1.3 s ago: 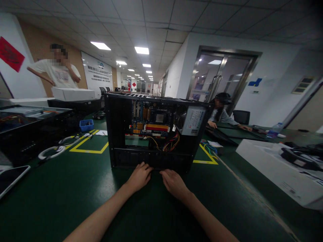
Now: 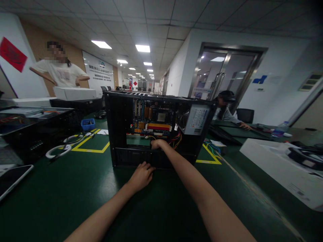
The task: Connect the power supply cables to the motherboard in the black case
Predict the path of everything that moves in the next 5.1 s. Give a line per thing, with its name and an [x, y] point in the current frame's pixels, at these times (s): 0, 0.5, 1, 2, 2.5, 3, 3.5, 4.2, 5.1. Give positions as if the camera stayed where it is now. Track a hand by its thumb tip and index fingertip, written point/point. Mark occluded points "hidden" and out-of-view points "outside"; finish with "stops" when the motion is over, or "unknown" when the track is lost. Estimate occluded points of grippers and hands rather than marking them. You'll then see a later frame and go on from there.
multicolored power supply cable bundle: [174, 142] [174, 142] [173, 141] [156, 143] stops
right hand: [153, 153]/[152, 152] [154, 154]/[153, 155] [155, 151]/[154, 151] [162, 138]/[163, 137] [163, 139]/[163, 137] [162, 139]/[162, 136] stops

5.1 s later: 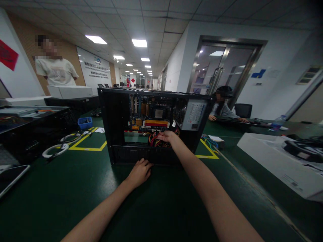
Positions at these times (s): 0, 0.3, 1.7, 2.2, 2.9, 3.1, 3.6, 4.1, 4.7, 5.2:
multicolored power supply cable bundle: [154, 139] [154, 139] [154, 139] [154, 140] [169, 140] [170, 139] stops
right hand: [160, 134]/[160, 131] [161, 134]/[160, 131] [161, 135]/[160, 131] [158, 134]/[158, 133] [166, 142]/[165, 142] [170, 156]/[165, 155] [169, 162]/[165, 163] [163, 147]/[159, 147] [151, 145]/[151, 146] [151, 149]/[150, 147]

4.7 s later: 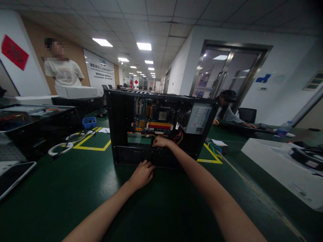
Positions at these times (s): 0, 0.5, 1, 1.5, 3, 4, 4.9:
multicolored power supply cable bundle: [175, 139] [175, 140] [175, 140] [175, 140] [158, 143] stops

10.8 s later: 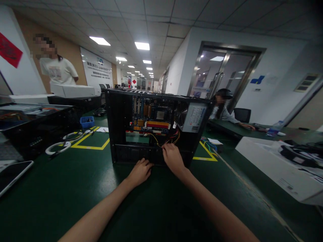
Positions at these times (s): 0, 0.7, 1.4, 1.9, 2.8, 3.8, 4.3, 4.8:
multicolored power supply cable bundle: [170, 140] [170, 141] [173, 137] [172, 139] [171, 137] [154, 141] stops
right hand: [164, 150]/[160, 150] [158, 175]/[152, 175] [152, 145]/[152, 145] [152, 150]/[150, 148] [154, 148]/[152, 148] [155, 133]/[153, 134] [157, 136]/[156, 134] [158, 137]/[155, 132]

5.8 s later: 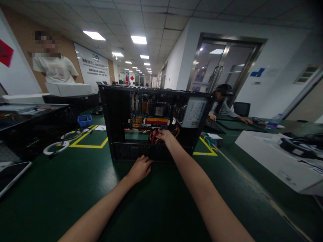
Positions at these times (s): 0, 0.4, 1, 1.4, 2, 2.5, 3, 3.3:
multicolored power supply cable bundle: [154, 137] [154, 137] [153, 137] [153, 137] [153, 137] [154, 137] [171, 135] [169, 136]

